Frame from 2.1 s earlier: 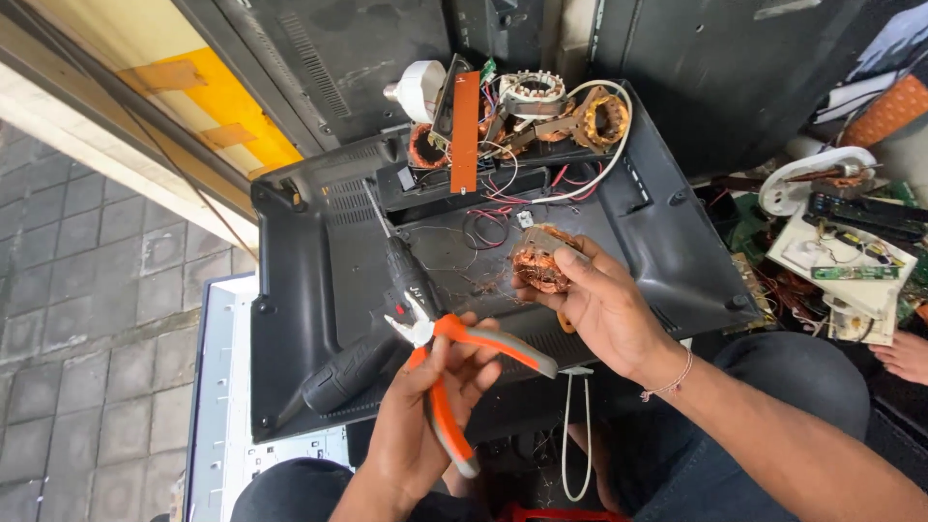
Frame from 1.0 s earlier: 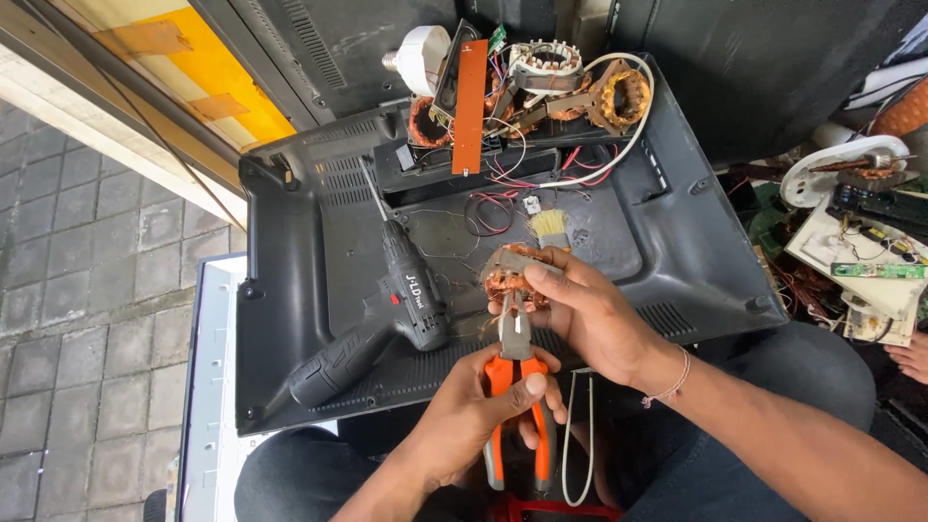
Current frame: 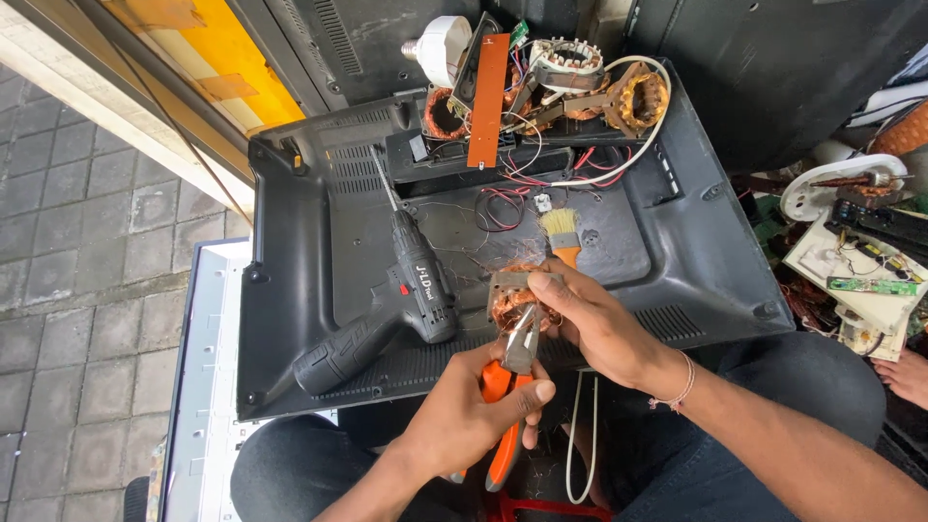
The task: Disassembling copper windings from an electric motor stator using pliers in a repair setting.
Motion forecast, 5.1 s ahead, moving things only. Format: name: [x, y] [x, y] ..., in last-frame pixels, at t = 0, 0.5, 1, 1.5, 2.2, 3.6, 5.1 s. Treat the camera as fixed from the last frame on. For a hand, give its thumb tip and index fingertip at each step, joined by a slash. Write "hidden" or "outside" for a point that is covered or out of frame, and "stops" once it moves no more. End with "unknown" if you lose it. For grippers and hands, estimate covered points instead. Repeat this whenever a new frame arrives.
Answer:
orange-handled pliers: [509, 380] [522, 394] [509, 384] [472, 347] [522, 379] [513, 378] [500, 381]
motor stator with copper windings: [523, 300] [536, 315] [543, 277] [547, 272] [548, 273] [520, 291] [537, 320]
left hand: [554, 386]/[541, 392] [552, 412]/[548, 381] [538, 378]/[551, 355] [477, 343]/[514, 310] [545, 388]/[555, 364] [534, 382]/[553, 366] [543, 392]/[529, 396]
right hand: [537, 276]/[522, 296] [546, 257]/[520, 305] [568, 237]/[524, 283] [579, 234]/[528, 255] [579, 240]/[527, 266] [552, 261]/[514, 301] [538, 290]/[513, 322]

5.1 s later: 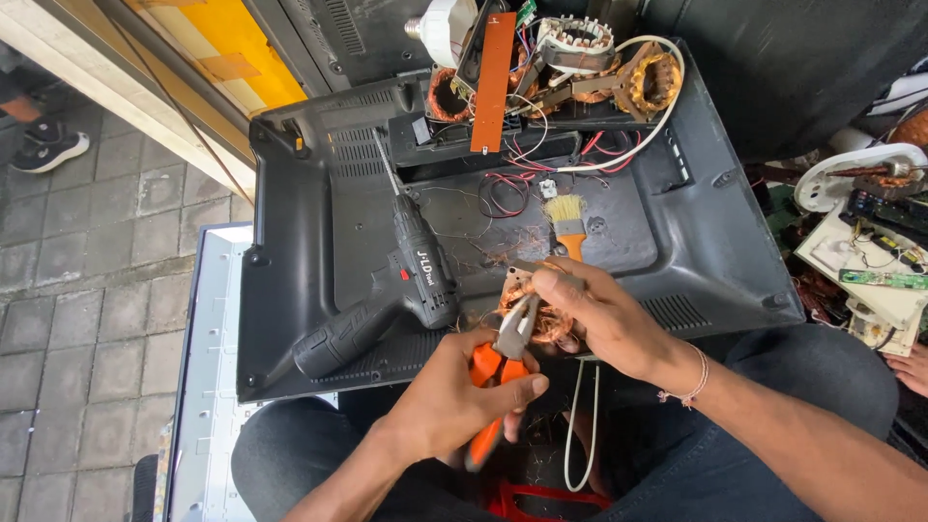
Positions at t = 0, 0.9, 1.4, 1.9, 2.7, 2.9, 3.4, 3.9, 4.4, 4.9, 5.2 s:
orange-handled pliers: [500, 368] [531, 375] [516, 346] [521, 347] [507, 350] [506, 357] [503, 372] [516, 362] [500, 354] [523, 355] [514, 355]
motor stator with copper windings: [539, 307] [593, 199] [539, 236] [521, 250] [521, 271] [532, 278] [541, 306] [554, 271] [546, 261] [538, 275] [542, 279]
left hand: [544, 380]/[530, 384] [543, 377]/[576, 371] [549, 370]/[580, 320] [544, 393]/[584, 336] [536, 360]/[556, 363] [542, 373]/[544, 388] [542, 399]/[509, 424] [548, 389]/[534, 410] [514, 364]/[563, 343] [542, 358]/[581, 352] [538, 353]/[560, 369]
right hand: [541, 276]/[514, 309] [631, 192]/[622, 212] [563, 246]/[532, 212] [551, 260]/[535, 247] [549, 268]/[501, 254] [548, 258]/[500, 266] [539, 263]/[512, 300] [560, 228]/[525, 261] [566, 231]/[551, 238] [554, 244]/[515, 264] [557, 242]/[514, 269]

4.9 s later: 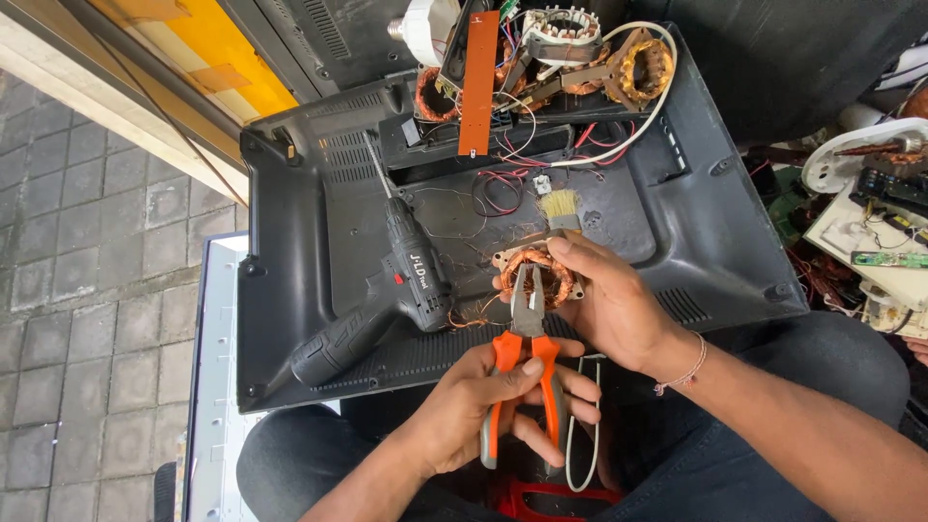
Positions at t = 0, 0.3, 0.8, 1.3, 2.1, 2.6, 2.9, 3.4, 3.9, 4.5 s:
orange-handled pliers: [525, 358] [516, 359] [519, 376] [498, 350] [539, 362] [528, 360] [528, 366] [524, 374] [548, 413] [528, 363]
motor stator with copper windings: [538, 276] [542, 280] [550, 308] [537, 255] [549, 267] [541, 273] [537, 283] [557, 304] [570, 247] [542, 275]
left hand: [543, 361]/[584, 353] [539, 356]/[563, 371] [555, 397]/[527, 431] [516, 347]/[546, 333] [551, 364]/[598, 352] [539, 352]/[579, 355] [542, 363]/[579, 372] [553, 385]/[544, 405] [564, 447]/[570, 448] [541, 369]/[584, 353]
right hand: [552, 244]/[514, 265] [555, 242]/[513, 270] [535, 263]/[515, 306] [560, 239]/[553, 250] [580, 252]/[513, 227] [570, 279]/[504, 253] [543, 258]/[499, 269] [544, 258]/[522, 305] [593, 208]/[559, 216] [561, 236]/[509, 250]

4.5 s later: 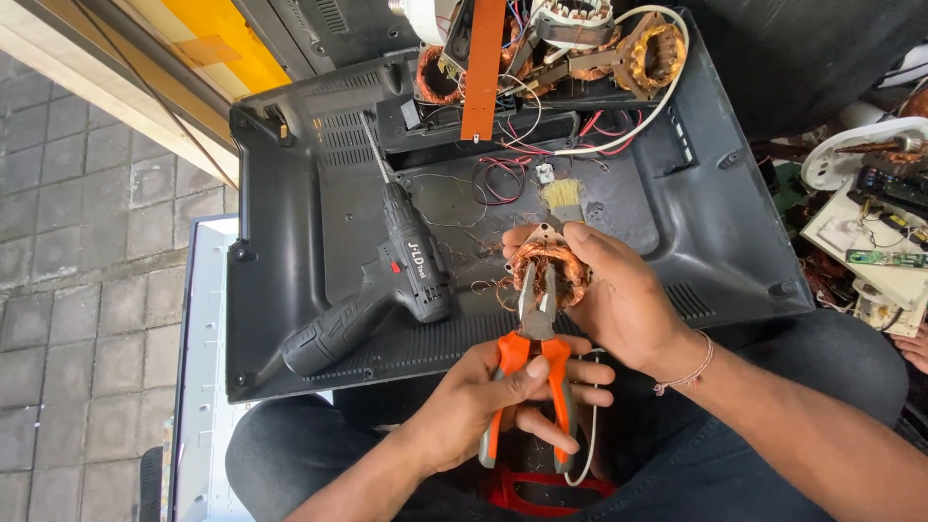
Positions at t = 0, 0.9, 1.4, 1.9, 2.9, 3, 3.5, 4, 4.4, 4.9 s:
orange-handled pliers: [534, 358] [523, 374] [542, 367] [562, 413] [524, 360] [522, 361] [535, 370] [531, 364] [524, 365] [538, 407]
motor stator with copper windings: [550, 268] [563, 300] [567, 308] [584, 237] [543, 277] [541, 279] [551, 270] [545, 277] [548, 282] [566, 322]
left hand: [547, 365]/[590, 349] [547, 375]/[551, 401] [552, 399]/[540, 378] [582, 444]/[586, 419] [544, 364]/[573, 356] [541, 361]/[564, 363] [552, 383]/[581, 372] [548, 371]/[581, 354] [546, 362]/[558, 374] [576, 424]/[552, 452]
right hand: [571, 228]/[515, 241] [544, 250]/[529, 291] [536, 261]/[524, 305] [601, 188]/[576, 207] [560, 233]/[509, 255] [558, 235]/[511, 253] [564, 227]/[526, 248] [555, 244]/[521, 257] [556, 234]/[516, 258] [535, 259]/[557, 294]

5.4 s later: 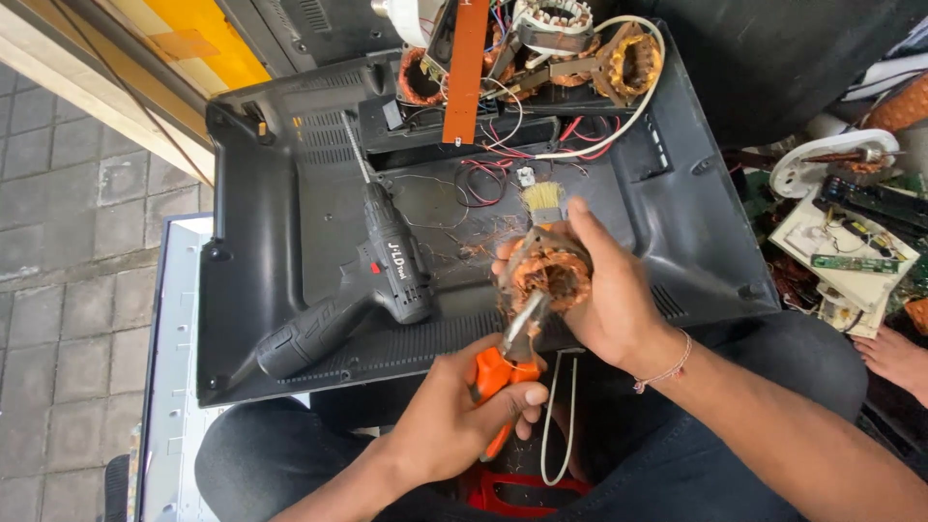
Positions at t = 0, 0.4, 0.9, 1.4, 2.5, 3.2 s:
orange-handled pliers: [510, 370] [493, 356] [506, 377] [505, 369] [508, 376] [493, 359]
motor stator with copper windings: [548, 271] [522, 261] [520, 253] [521, 263] [522, 260] [507, 271]
left hand: [543, 390]/[537, 381] [527, 368]/[536, 349] [519, 389]/[567, 363] [521, 378]/[559, 356] [531, 401]/[548, 365] [510, 362]/[535, 355]
right hand: [570, 202]/[523, 246] [549, 247]/[527, 252] [549, 252]/[508, 225] [554, 262]/[512, 241] [550, 225]/[529, 227] [531, 246]/[484, 247]

